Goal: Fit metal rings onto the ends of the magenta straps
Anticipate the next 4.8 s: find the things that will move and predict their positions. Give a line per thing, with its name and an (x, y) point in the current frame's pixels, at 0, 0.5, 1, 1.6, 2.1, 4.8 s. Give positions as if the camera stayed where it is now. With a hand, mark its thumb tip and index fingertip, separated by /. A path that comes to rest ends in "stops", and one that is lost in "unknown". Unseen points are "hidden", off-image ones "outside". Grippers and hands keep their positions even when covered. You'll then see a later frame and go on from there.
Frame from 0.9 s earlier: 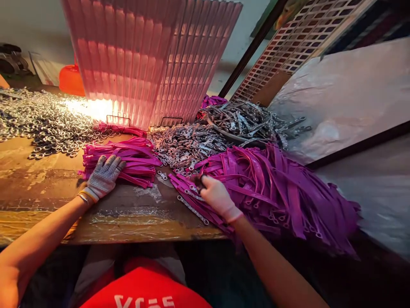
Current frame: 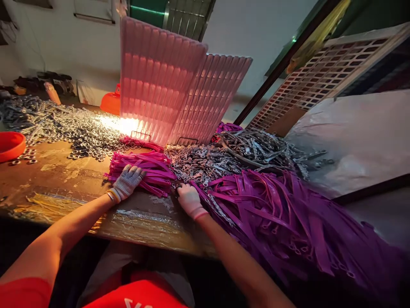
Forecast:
left hand: (136, 179)/(146, 173) (135, 194)/(145, 181) unknown
right hand: (180, 196)/(179, 194) (188, 205)/(183, 204) (166, 221)/(154, 208) (132, 200)/(126, 201) (142, 184)/(138, 177) unknown

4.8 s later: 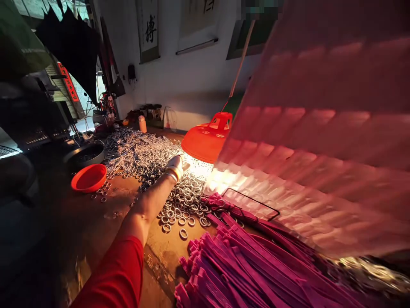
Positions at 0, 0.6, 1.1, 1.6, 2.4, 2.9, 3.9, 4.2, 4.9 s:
handful of metal rings: hidden (156, 214) outside outside hidden hidden hidden hidden outside
left hand: (181, 151)/(184, 155) (158, 194)/(164, 194) (172, 296)/(176, 299) outside unknown

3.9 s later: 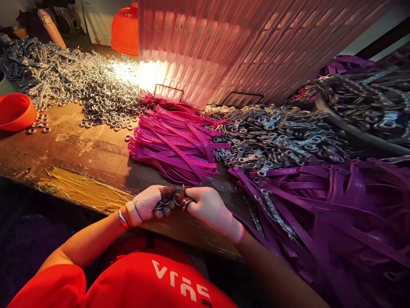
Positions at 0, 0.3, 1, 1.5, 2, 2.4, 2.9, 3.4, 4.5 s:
handful of metal rings: (164, 204) (165, 204) (145, 187) (138, 192) (149, 212) (153, 211) (155, 211) hidden (154, 198)
single magenta strap: hidden hidden hidden (151, 199) (167, 227) (170, 231) (174, 234) (166, 185) (158, 168)
left hand: (177, 187)/(177, 201) (182, 192)/(176, 201) (148, 172)/(155, 175) (146, 179)/(149, 175) (164, 191)/(158, 204) (170, 195)/(164, 208) (171, 202)/(162, 214) (144, 175)/(149, 176) (161, 186)/(163, 180)
right hand: (180, 197)/(187, 208) (187, 203)/(189, 208) (177, 161)/(180, 164) (164, 223)/(162, 227) (177, 201)/(170, 197) (178, 202)/(169, 190) (176, 209)/(177, 212) (192, 201)/(192, 199) (255, 162)/(248, 163)

